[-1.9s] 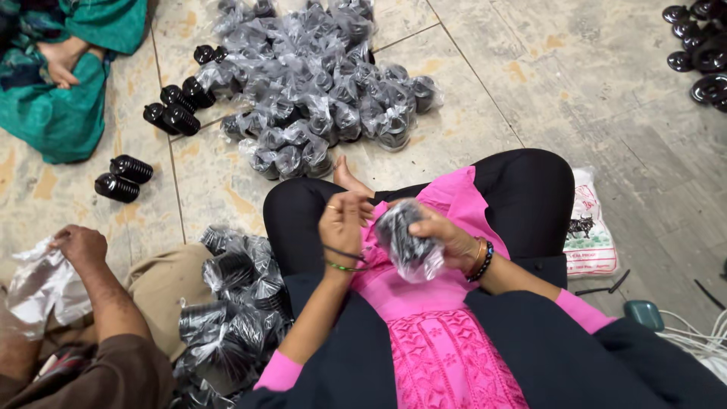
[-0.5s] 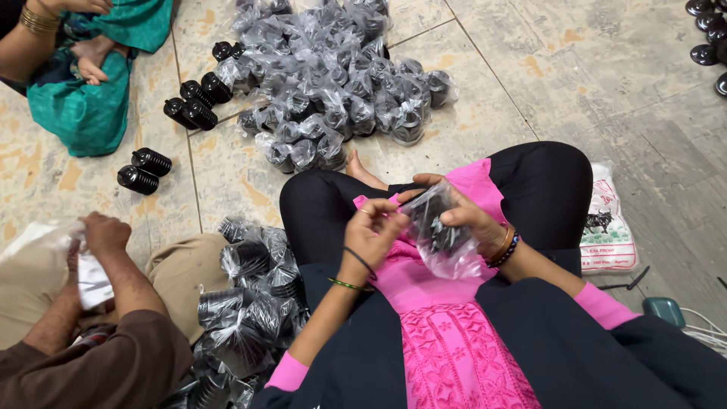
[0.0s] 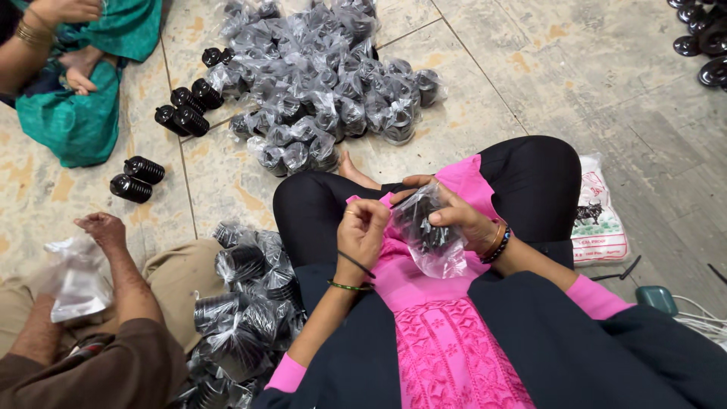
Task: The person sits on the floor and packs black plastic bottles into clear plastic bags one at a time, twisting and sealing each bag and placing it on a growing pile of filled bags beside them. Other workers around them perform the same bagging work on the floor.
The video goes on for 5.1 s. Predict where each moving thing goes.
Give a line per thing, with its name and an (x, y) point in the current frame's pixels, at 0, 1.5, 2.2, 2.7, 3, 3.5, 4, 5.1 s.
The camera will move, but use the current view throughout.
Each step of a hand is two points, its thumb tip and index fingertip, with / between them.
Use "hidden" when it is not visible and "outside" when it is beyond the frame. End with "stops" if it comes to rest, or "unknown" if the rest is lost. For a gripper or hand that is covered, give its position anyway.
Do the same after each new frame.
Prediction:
black ribbed bottle in clear bag: (429, 226) (387, 246) (378, 254) (400, 229) (412, 230) (409, 240) (415, 242) (420, 236)
left hand: (387, 211)/(383, 210) (372, 258)/(376, 254) (360, 279)/(356, 268) (375, 240)/(386, 230) (387, 220)/(380, 215) (389, 229)/(393, 220) (394, 217)/(396, 213) (395, 236)/(394, 232)
right hand: (433, 216)/(405, 181) (389, 270)/(377, 242) (387, 270)/(368, 251) (411, 254)/(394, 236) (423, 255)/(407, 238) (428, 263)/(427, 257) (443, 252)/(440, 243) (450, 236)/(453, 226)

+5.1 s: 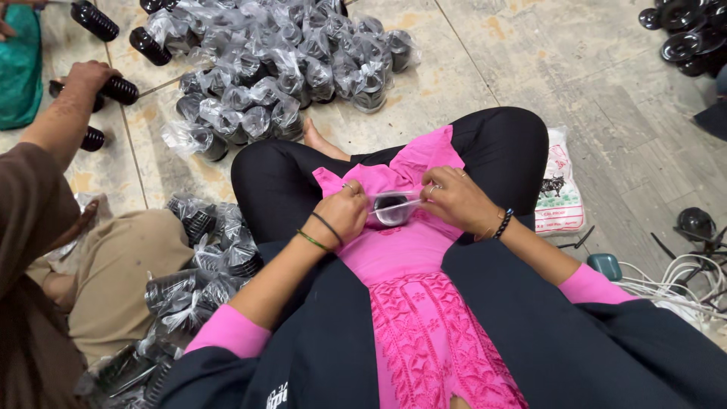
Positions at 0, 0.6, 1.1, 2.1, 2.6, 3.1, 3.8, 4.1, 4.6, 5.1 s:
left hand: (366, 210)/(365, 205) (375, 177)/(363, 198) (400, 202)/(391, 203) (386, 206)/(379, 206) (387, 207)/(381, 209) (378, 196)/(372, 198) (379, 200)/(374, 201) (382, 199)/(378, 200) (390, 191)/(384, 191) (372, 182)/(372, 187)
right hand: (421, 209)/(424, 199) (419, 197)/(416, 191) (403, 189)/(405, 185) (389, 207)/(388, 198) (390, 205)/(379, 195) (387, 203)/(390, 202) (392, 205)/(392, 202) (389, 201)/(395, 198) (395, 187)/(398, 181) (382, 188)/(384, 181)

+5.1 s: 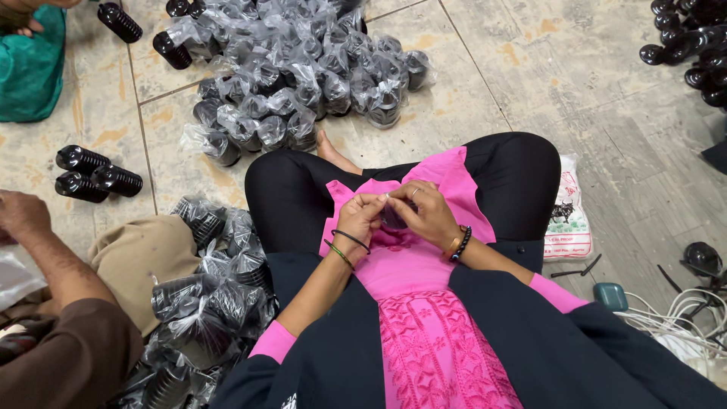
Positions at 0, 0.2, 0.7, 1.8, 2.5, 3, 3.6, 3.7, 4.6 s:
black ribbed bottle in clear bag: (393, 214) (389, 212) (390, 216) (394, 225) (392, 203) (387, 234) (390, 214) (388, 227) (241, 313)
left hand: (381, 197)/(381, 202) (383, 195)/(381, 201) (380, 199)/(379, 203) (398, 204)/(405, 201) (400, 211)/(401, 204) (391, 225)/(389, 225) (392, 213)/(394, 210) (386, 204)/(391, 204) (222, 289)/(219, 288)
right hand: (392, 204)/(394, 197) (394, 201)/(400, 197) (392, 205)/(389, 199) (400, 200)/(402, 195) (408, 208)/(404, 201) (396, 230)/(394, 224) (400, 212)/(401, 206) (398, 208)/(397, 200) (335, 213)/(341, 205)

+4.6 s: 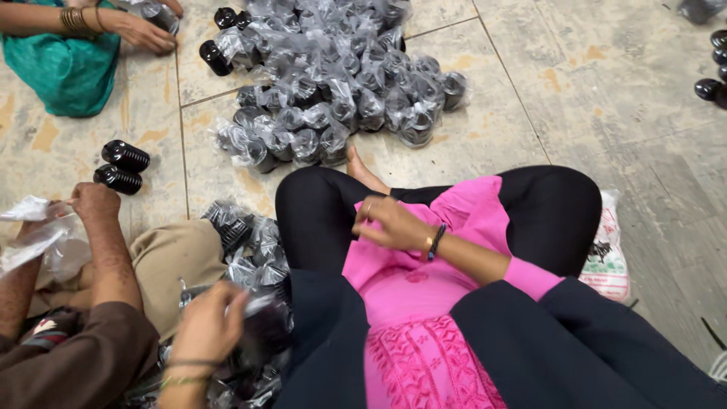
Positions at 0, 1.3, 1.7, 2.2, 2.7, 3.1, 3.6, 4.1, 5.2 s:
black ribbed bottle in clear bag: (333, 145) (415, 178) (417, 182) (448, 243) (432, 234) (411, 230) (422, 247) (432, 259) (417, 258)
left hand: (245, 296)/(242, 294) (403, 173)/(409, 177) (400, 158)/(402, 162) (415, 236)/(409, 232) (403, 220)/(412, 215) (395, 210)/(386, 200) (399, 214)/(399, 210) (428, 267)/(430, 251) (401, 230)/(402, 228)
right hand: (361, 229)/(367, 221) (421, 148)/(412, 171) (423, 163)/(410, 165) (458, 248)/(435, 221) (433, 256)/(422, 238) (408, 253)/(402, 239) (438, 270)/(430, 265) (452, 279)/(449, 273) (422, 268)/(418, 267)

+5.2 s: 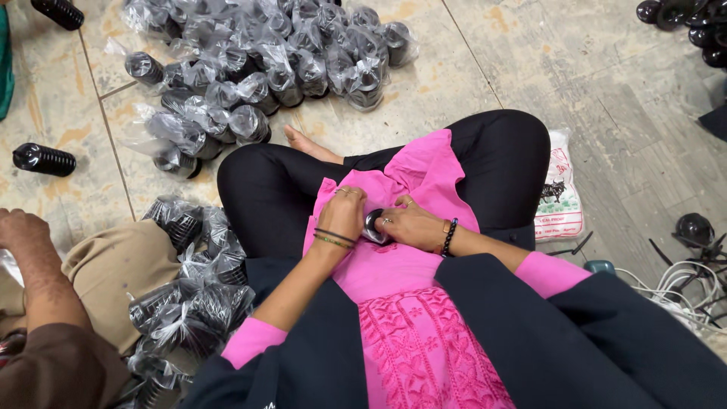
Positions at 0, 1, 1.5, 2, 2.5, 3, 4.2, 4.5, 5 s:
black ribbed bottle in clear bag: (377, 225) (383, 220) (385, 218) (390, 215) (401, 208) (394, 212) (387, 208) (380, 200) (387, 188)
left hand: (361, 198)/(362, 197) (356, 207)/(368, 197) (364, 211)/(363, 203) (370, 201)/(363, 215) (389, 197)/(383, 203) (390, 195)/(374, 199) (377, 187)/(368, 190) (375, 190)/(373, 193) (380, 176)/(375, 184)
right hand: (388, 233)/(384, 232) (413, 221)/(417, 215) (415, 221)/(420, 213) (421, 200)/(420, 197) (404, 187)/(404, 184) (394, 210)/(388, 191) (389, 201)/(389, 186) (393, 190)/(394, 188) (388, 202)/(391, 196)

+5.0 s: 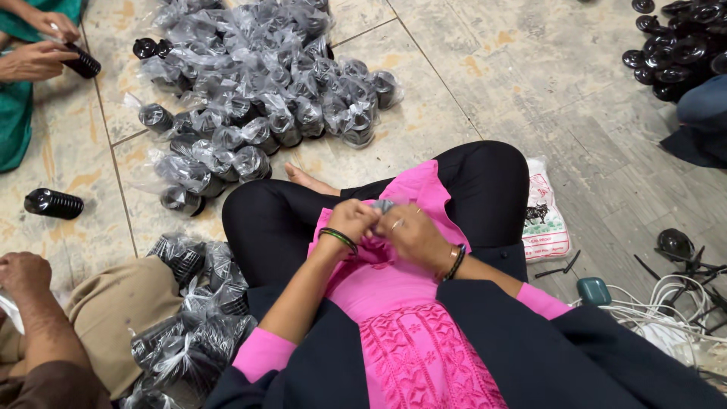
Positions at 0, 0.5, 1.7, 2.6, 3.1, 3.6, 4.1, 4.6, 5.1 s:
black ribbed bottle in clear bag: (382, 219) (384, 240) (374, 222) (205, 372) hidden hidden hidden hidden hidden
black ribbed bottle in clear bag: (357, 127) (357, 127) (357, 127) (357, 127) (358, 135) (350, 171) (390, 234) (371, 243) (368, 247)
left hand: (375, 209)/(370, 217) (380, 215)/(375, 220) (372, 218)/(365, 220) (196, 338)/(175, 337) (344, 188)/(344, 190) (329, 164)/(337, 172) (360, 217)/(351, 229) (377, 247)/(378, 244) (346, 238)/(347, 236)
right hand: (383, 232)/(385, 226) (389, 222)/(383, 212) (383, 225)/(384, 218) (351, 164)/(361, 153) (342, 151)/(372, 130) (384, 177)/(368, 157) (395, 246)/(376, 219) (378, 260)/(374, 240) (386, 271)/(382, 265)

